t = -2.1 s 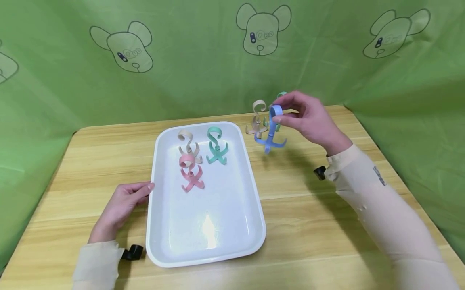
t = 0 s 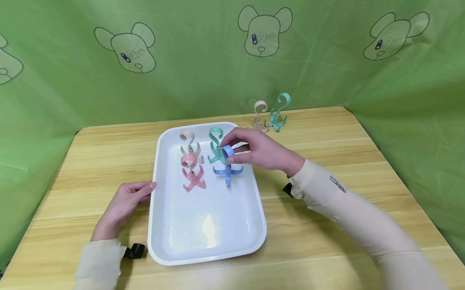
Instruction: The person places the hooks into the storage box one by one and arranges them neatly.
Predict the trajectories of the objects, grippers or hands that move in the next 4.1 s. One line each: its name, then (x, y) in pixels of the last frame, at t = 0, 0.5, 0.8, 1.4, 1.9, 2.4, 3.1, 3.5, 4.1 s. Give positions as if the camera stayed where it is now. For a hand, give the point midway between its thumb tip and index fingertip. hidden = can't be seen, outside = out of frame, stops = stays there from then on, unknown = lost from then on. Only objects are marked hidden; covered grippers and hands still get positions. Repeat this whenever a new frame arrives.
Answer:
right hand: (236, 153) (234, 158) (234, 159) (236, 156) (238, 154) (245, 147) (264, 123) (272, 111) (274, 103)

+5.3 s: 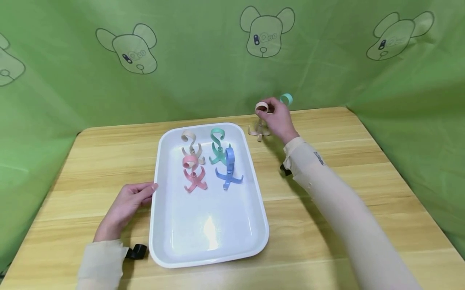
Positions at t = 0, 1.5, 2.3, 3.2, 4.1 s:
beige plastic four-prong hook: (261, 123) (264, 131) (272, 130) (274, 139) (256, 165)
right hand: (270, 109) (275, 113) (283, 112) (284, 119) (265, 151)

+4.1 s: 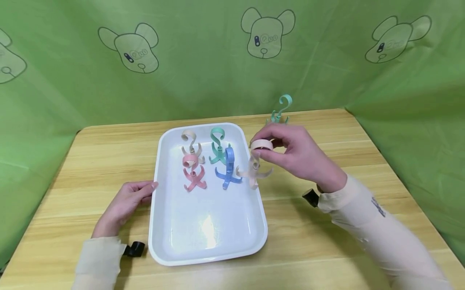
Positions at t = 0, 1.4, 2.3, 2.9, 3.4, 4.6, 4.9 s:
beige plastic four-prong hook: (256, 164) (207, 196) (201, 207) (199, 212) stops
right hand: (265, 150) (212, 184) (206, 198) (206, 205) (209, 194) (275, 106) (290, 96)

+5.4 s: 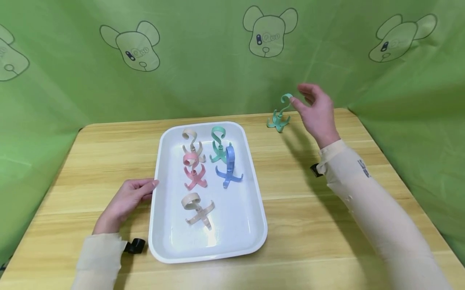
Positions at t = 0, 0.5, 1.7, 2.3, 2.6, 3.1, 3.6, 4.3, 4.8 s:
green plastic four-prong hook: (280, 114) (280, 114) (280, 113) (280, 114) (282, 116) (280, 118) (275, 123) (270, 131) (264, 145)
right hand: (304, 92) (304, 94) (300, 103) (299, 103) (302, 104) (301, 105) (298, 108) (290, 118) (281, 130)

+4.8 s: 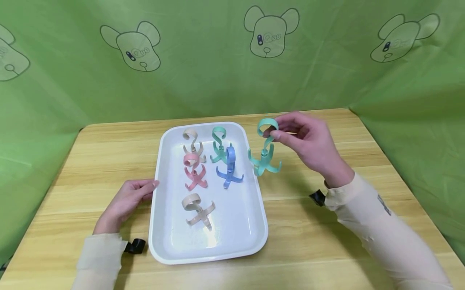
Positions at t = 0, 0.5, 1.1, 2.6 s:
green plastic four-prong hook: (266, 149) (254, 167) (244, 178) (235, 200)
right hand: (282, 131) (268, 149) (256, 162) (245, 184)

